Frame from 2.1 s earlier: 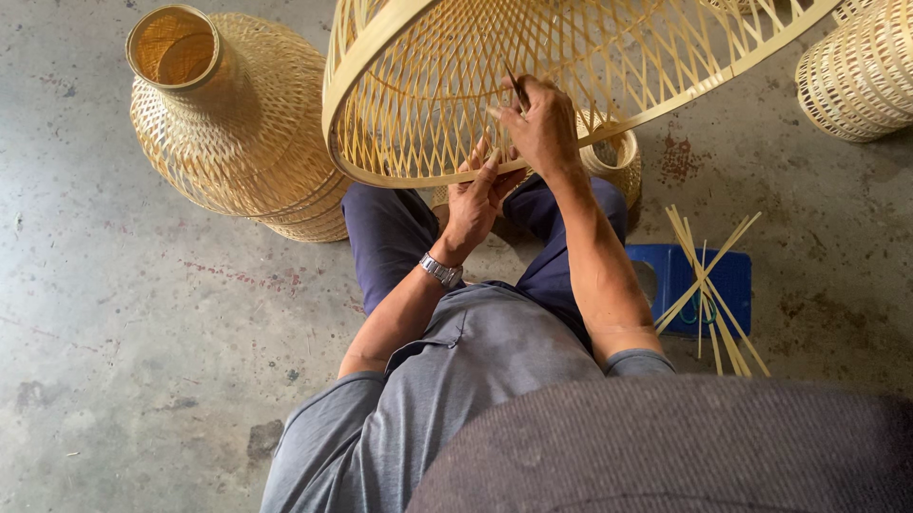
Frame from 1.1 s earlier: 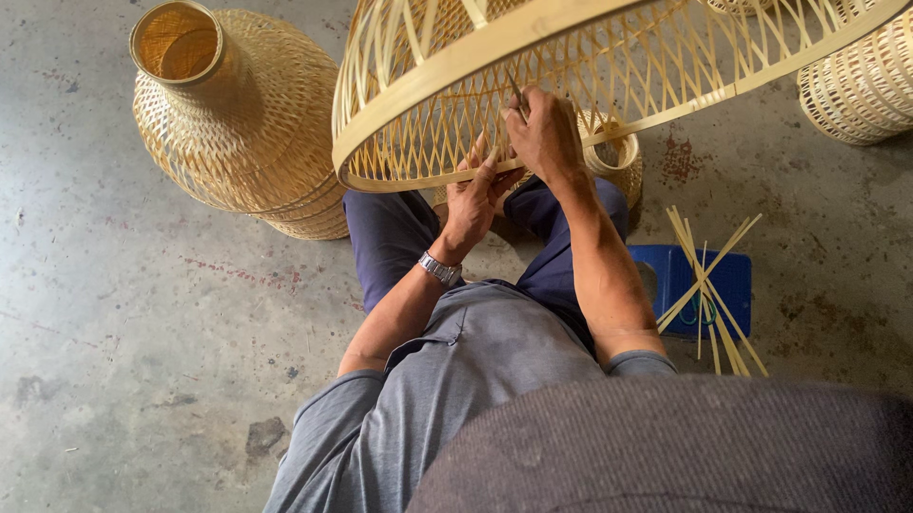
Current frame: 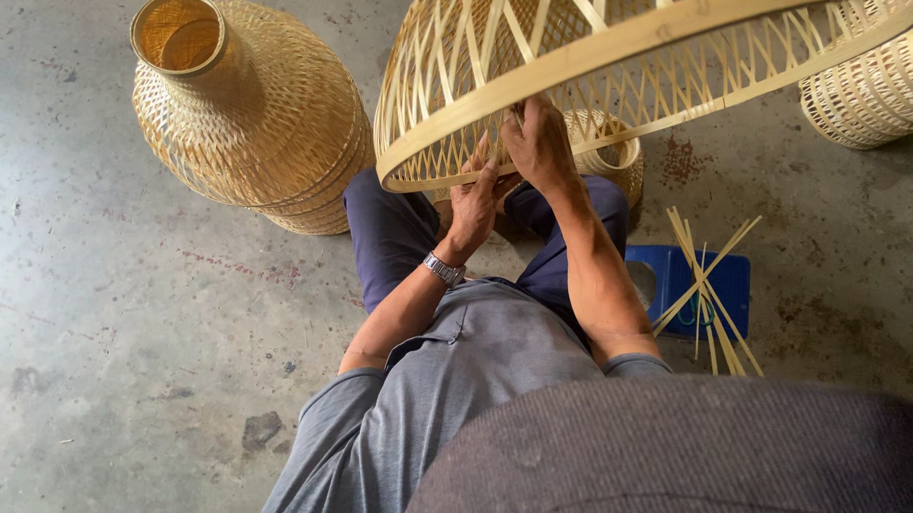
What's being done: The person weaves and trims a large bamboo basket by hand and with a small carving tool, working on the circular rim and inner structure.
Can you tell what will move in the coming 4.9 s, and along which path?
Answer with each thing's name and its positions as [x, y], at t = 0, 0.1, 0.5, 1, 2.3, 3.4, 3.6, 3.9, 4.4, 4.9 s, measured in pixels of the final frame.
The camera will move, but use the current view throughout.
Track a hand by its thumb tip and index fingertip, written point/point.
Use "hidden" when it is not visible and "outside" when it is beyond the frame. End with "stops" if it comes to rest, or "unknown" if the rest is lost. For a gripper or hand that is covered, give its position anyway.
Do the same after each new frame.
wide woven bamboo basket: [585, 50] [578, 53] [536, 64] [536, 68] [445, 40] [541, 65] [548, 74] [569, 75] [541, 113] [516, 103]
wooden-handled carving knife: [519, 110] [516, 105] [522, 114] [525, 90] [670, 143] [720, 89] [726, 90] [730, 97] [662, 163] [637, 207]
left hand: [492, 162]/[492, 135] [492, 162]/[491, 135] [491, 160]/[494, 136] [492, 156]/[500, 142] [432, 144]/[438, 122] [461, 180]/[471, 195] [467, 185]/[479, 198] [470, 188]/[471, 224] [593, 58]/[600, 57] [519, 61]/[525, 78]
right hand: [508, 111]/[514, 106] [509, 111]/[516, 107] [498, 117]/[510, 124] [514, 93]/[522, 102] [671, 95]/[659, 91] [716, 83]/[712, 95] [722, 83]/[715, 98] [730, 85]/[724, 100] [631, 114]/[640, 121] [620, 128]/[630, 133]

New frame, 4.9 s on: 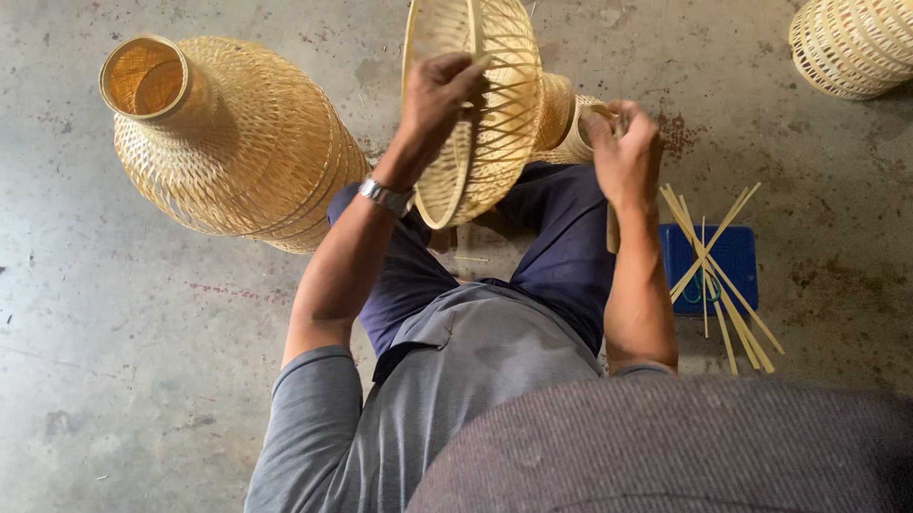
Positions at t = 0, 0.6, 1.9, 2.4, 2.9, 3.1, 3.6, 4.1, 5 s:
wide woven bamboo basket: [482, 103] [466, 72] [482, 73] [479, 79] [486, 76] [490, 73] [484, 96] [492, 99] [503, 131]
wooden-handled carving knife: [613, 192] [569, 165] [596, 151] [590, 170] [579, 175] [590, 171] [601, 187] [599, 202] [623, 215]
left hand: [478, 61]/[487, 77] [370, 96]/[378, 91] [367, 113]/[369, 104] [357, 120]/[370, 116] [361, 122]/[372, 116] [370, 133]/[382, 126] [361, 89]/[376, 60] [374, 107]/[389, 85] [400, 121]/[417, 96]
right hand: [587, 115]/[598, 120] [564, 105]/[563, 121] [566, 136]/[580, 153] [559, 154]/[577, 175] [552, 167]/[574, 176] [564, 153]/[579, 172] [573, 168]/[597, 193] [575, 180]/[587, 194] [600, 190]/[612, 195]

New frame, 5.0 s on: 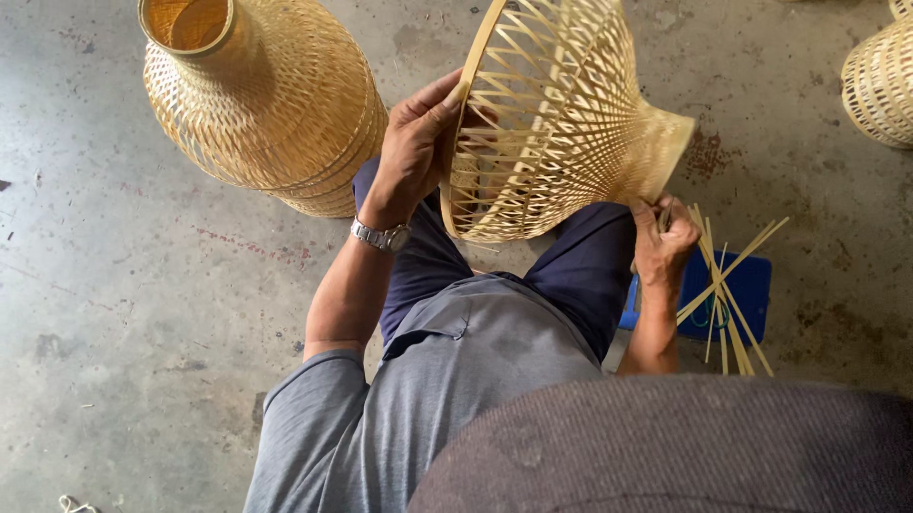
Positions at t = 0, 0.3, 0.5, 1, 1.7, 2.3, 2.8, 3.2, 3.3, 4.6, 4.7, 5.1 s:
wide woven bamboo basket: [553, 121] [532, 120] [535, 116] [538, 120] [518, 121] [493, 120] [494, 117] [496, 119] [496, 119] [507, 106] [510, 107] [519, 108]
wooden-handled carving knife: [659, 225] [603, 210] [555, 198] [539, 193] [576, 192] [591, 230] [589, 230] [589, 231] [589, 231] [590, 234] [591, 237] [600, 232]
left hand: [454, 96]/[474, 71] [479, 116]/[494, 89] [482, 130]/[497, 104] [483, 134]/[498, 113] [468, 134]/[464, 92] [399, 154]/[401, 85] [402, 145]/[400, 95] [403, 142]/[401, 102] [403, 140]/[398, 100] [397, 125]/[405, 120] [398, 128]/[404, 116] [401, 135]/[413, 122]
right hand: [639, 195]/[650, 203] [575, 188]/[581, 178] [510, 167]/[520, 156] [494, 163]/[512, 160] [548, 171]/[562, 173] [570, 184]/[575, 192] [570, 188]/[571, 187] [570, 188]/[572, 184] [570, 188]/[571, 184] [574, 201]/[576, 212] [575, 204]/[577, 217] [572, 215]/[588, 236]

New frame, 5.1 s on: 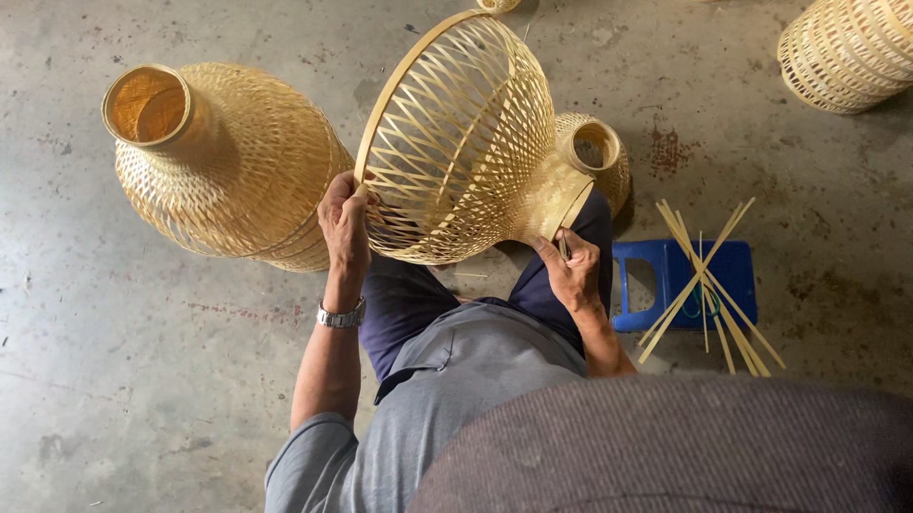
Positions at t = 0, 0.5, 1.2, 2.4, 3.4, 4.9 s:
wide woven bamboo basket: [468, 150] [474, 152] [475, 150] [489, 155] [498, 129] [480, 116]
wooden-handled carving knife: [565, 249] [569, 264] [570, 260] [592, 256] [590, 232] [602, 212]
left hand: [362, 190]/[372, 177] [361, 187]/[380, 164] [368, 192]/[381, 184] [399, 197]/[399, 169] [381, 176]/[394, 169] [374, 187]/[393, 179]
right hand: [536, 237]/[555, 255] [546, 234]/[551, 245] [541, 243]/[548, 246] [573, 224]/[575, 230] [562, 214]/[571, 223] [551, 189]/[554, 183]

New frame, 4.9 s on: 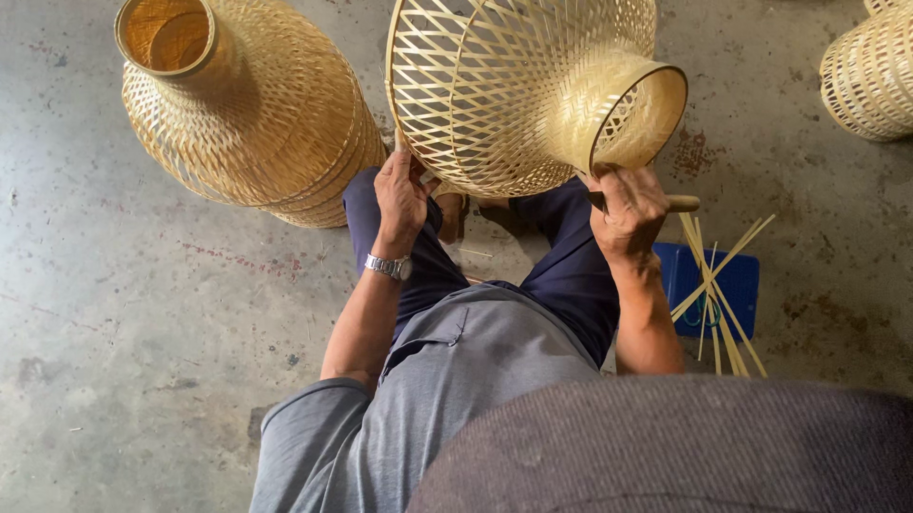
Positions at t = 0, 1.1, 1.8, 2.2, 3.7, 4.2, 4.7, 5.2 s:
wide woven bamboo basket: [528, 83] hidden [217, 101] [209, 100] stops
wooden-handled carving knife: [642, 202] hidden [281, 60] [461, 178] [664, 200] [682, 194] [668, 186] [656, 182]
wide woven bamboo basket: [605, 138] [605, 138] [605, 138] [605, 138] [605, 138] [623, 172] [634, 171] [615, 170]
left hand: [400, 148]/[420, 141] [409, 200]/[398, 178] [409, 195]/[401, 177] [423, 195]/[413, 176] [475, 167]/[460, 139] [484, 182]/[468, 170] stops

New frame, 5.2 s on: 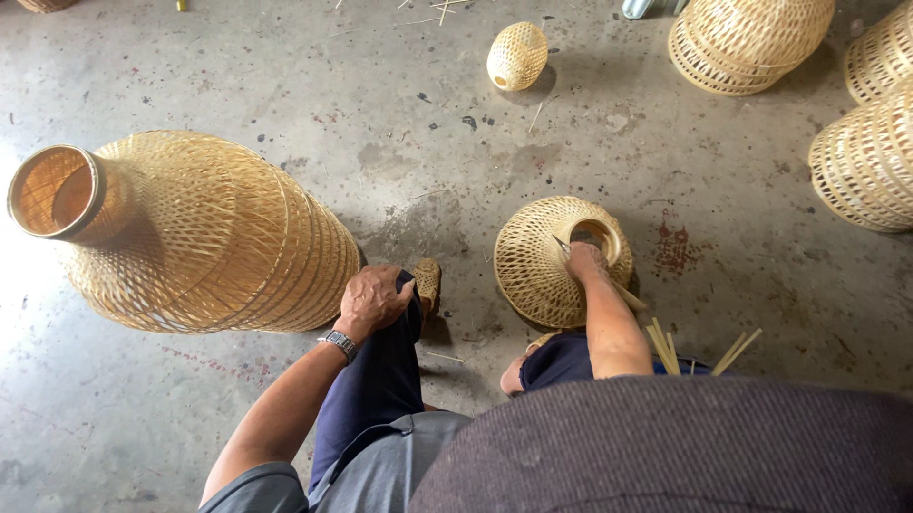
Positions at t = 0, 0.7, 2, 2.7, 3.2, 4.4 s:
wooden-handled carving knife: [599, 274] [585, 261] [674, 259] [640, 241] [584, 288] [614, 243]
wide woven bamboo basket: [562, 261] [514, 236] [618, 239] [570, 152] [498, 176] [486, 232]
smaller woven bamboo basket: hidden hidden [479, 213] [330, 245] stops
left hand: [410, 283]/[395, 277] [416, 278]/[399, 273] [445, 181]/[449, 186] [417, 205]/[421, 181] [359, 219]/[371, 200] [363, 246]/[394, 229]
right hand: [570, 249]/[571, 253] [559, 230]/[576, 220] [656, 244]/[675, 250] [620, 224]/[631, 251] [564, 259]/[574, 274] [581, 235]/[587, 251]

